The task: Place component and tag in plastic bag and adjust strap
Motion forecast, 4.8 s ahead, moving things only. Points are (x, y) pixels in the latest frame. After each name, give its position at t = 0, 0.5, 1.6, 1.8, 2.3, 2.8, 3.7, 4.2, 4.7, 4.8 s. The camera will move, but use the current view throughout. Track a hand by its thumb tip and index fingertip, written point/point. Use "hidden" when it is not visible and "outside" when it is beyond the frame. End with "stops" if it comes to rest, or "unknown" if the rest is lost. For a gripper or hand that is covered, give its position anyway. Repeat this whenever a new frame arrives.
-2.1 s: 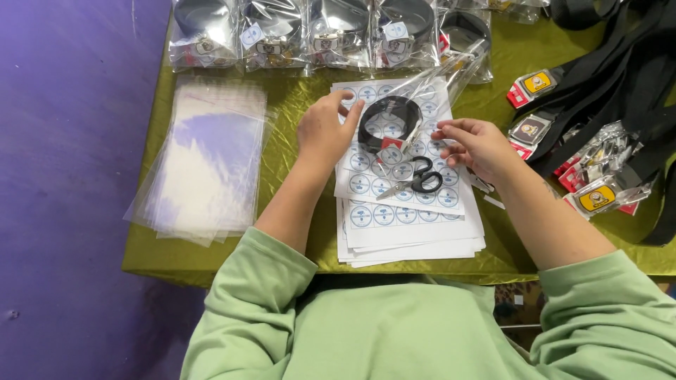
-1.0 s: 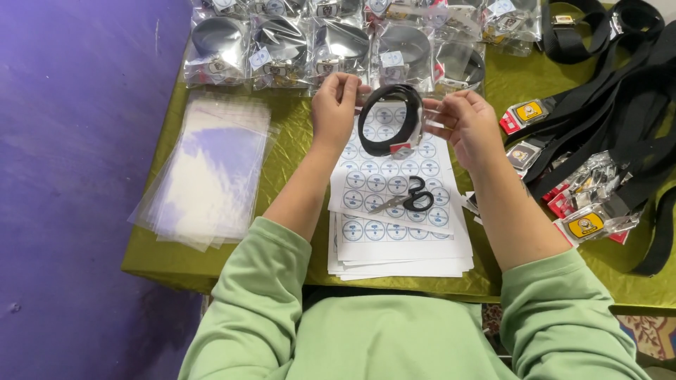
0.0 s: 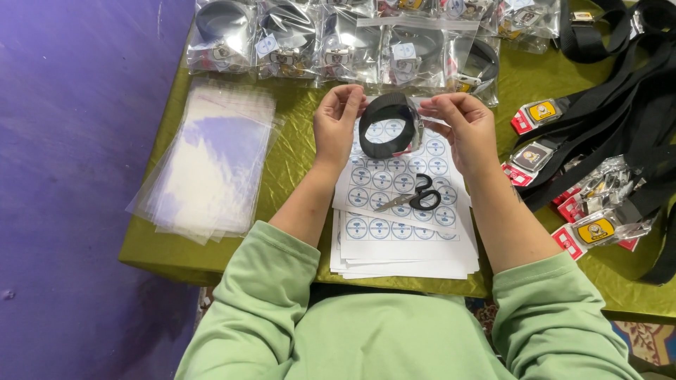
clear plastic bag with coiled black belt and red tag: (393, 120) (395, 123) (391, 125) (391, 126) (389, 128) (386, 139) (389, 121) (397, 121) (399, 113) (398, 112)
left hand: (359, 90)/(361, 91) (356, 90)/(360, 92) (352, 89)/(341, 81) (353, 92)/(349, 85) (354, 92)/(354, 86) (348, 89)/(352, 87) (362, 95)/(378, 102) (366, 90)/(379, 102) (377, 104)/(378, 107) (376, 104)/(377, 108)
right hand: (441, 97)/(436, 101) (451, 96)/(446, 100) (451, 97)/(453, 91) (448, 101)/(451, 90) (449, 101)/(449, 94) (444, 109)/(443, 107) (451, 101)/(432, 109) (428, 109)/(420, 116) (434, 104)/(420, 109) (430, 110)/(421, 114)

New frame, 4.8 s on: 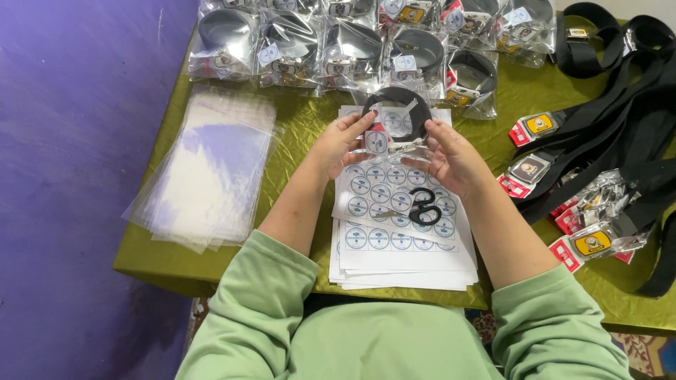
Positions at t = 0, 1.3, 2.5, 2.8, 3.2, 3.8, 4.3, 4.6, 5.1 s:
clear plastic bag with coiled black belt and red tag: (397, 122) (480, 62) (483, 75) stops
left hand: (377, 114)/(377, 117) (358, 96)/(363, 99) (363, 101)/(364, 99) (385, 141)/(369, 104) (384, 140)/(365, 111) (375, 153)/(369, 121) (387, 185)/(374, 180) (389, 175)/(379, 170) (411, 151)/(410, 132)
right hand: (429, 121)/(420, 124) (502, 60)/(506, 73) (446, 34)/(462, 18) outside (398, 183)/(410, 139) (405, 190)/(410, 158) (567, 151)/(573, 133) (515, 196)/(521, 189) (608, 121)/(633, 118)

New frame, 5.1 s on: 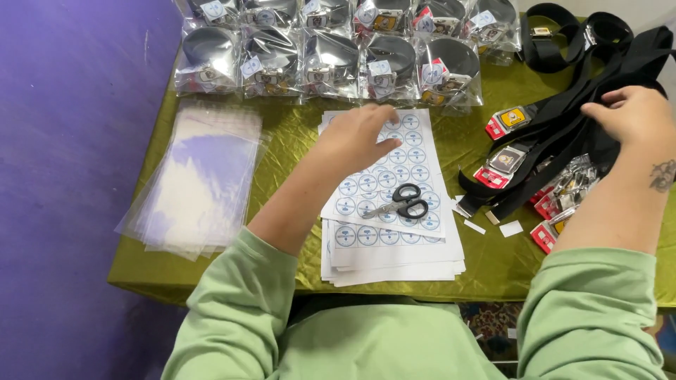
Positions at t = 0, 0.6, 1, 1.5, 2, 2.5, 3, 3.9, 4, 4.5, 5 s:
black webbing belt with silver buckle: (581, 127) (614, 86) outside (483, 75) (451, 60) (377, 44) (591, 23) (446, 67) (452, 83) (417, 137) (410, 143)
left hand: (397, 142)/(395, 124) (358, 118)/(349, 78) (376, 129)/(368, 88) (401, 136)/(412, 113) (277, 47)/(287, 37) (104, 46)/(101, 21) (327, 61)/(332, 41) (425, 164)/(461, 125) (426, 164)/(445, 150) (363, 130)/(347, 139) (411, 149)/(402, 148)
right hand: (582, 105)/(605, 101) (621, 119)/(617, 108) (633, 54)/(638, 23) (432, 125)/(436, 91) (480, 97)/(487, 88) (565, 85)/(551, 106) (534, 62)/(481, 92) (431, 182)/(413, 190) (434, 188)/(422, 200) (468, 160)/(468, 168) (429, 163)/(418, 145)

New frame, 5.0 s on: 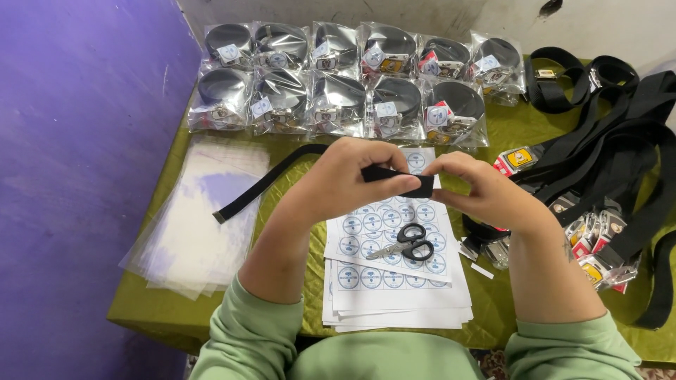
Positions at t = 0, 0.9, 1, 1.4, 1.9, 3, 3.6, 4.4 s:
black webbing belt with silver buckle: (414, 185) (419, 157) (418, 166) (433, 177) (465, 142) (446, 171) (451, 175) (554, 158)
left hand: (416, 187)/(407, 185) (337, 137)/(319, 164) (349, 144)/(339, 166) (404, 162)/(382, 179) (339, 159)/(334, 167) (325, 120)/(324, 100) (426, 167)/(430, 151) (404, 194)/(415, 175)
right hand: (434, 196)/(423, 179) (472, 150)/(473, 161) (462, 160)/(461, 168) (467, 179)/(465, 179) (548, 132)/(542, 133) (512, 172)/(516, 178) (472, 201)/(460, 166) (578, 147)/(583, 152)

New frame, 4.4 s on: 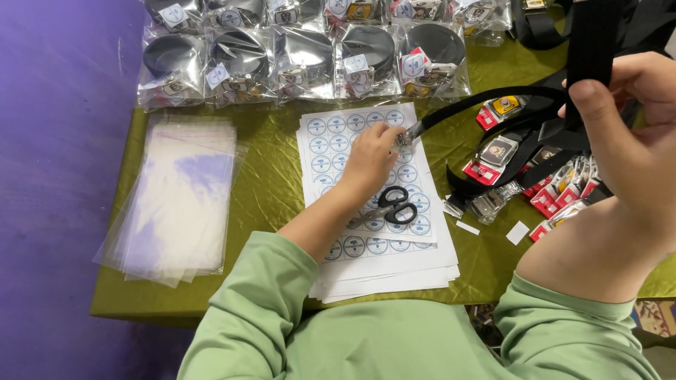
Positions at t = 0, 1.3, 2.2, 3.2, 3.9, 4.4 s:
black webbing belt with silver buckle: (549, 95) (431, 96) (385, 125) (378, 129) (372, 126) (371, 135)
left hand: (392, 153)/(402, 131) (316, 149)/(312, 134) (300, 143)/(305, 122) (325, 160)/(336, 150) (327, 180)/(343, 160) (340, 172)/(349, 164)
right hand: (577, 78)/(582, 84) (368, 173)/(359, 176) (407, 119)/(400, 113) (406, 138)/(400, 129) (389, 131)/(390, 128) (396, 126)/(390, 124)

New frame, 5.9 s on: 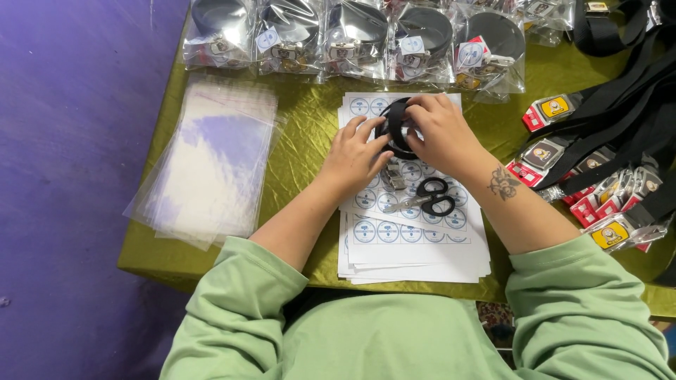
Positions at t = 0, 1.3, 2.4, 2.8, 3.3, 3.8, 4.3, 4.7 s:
black webbing belt with silver buckle: (401, 129) (409, 130) (362, 119) (361, 122) (367, 128) (377, 136) (379, 136) (401, 125)
left hand: (391, 154)/(387, 139) (367, 149)/(377, 129) (376, 149)/(372, 142) (377, 155)/(374, 143) (378, 148)/(375, 147) (387, 161)/(384, 155) (391, 156)/(396, 150) (382, 146)/(375, 128)
right hand: (410, 132)/(406, 118) (443, 128)/(449, 107) (402, 144)/(398, 138) (401, 150)/(402, 142) (431, 133)/(432, 127) (424, 126)/(422, 110) (422, 116)/(401, 108) (413, 129)/(417, 87)

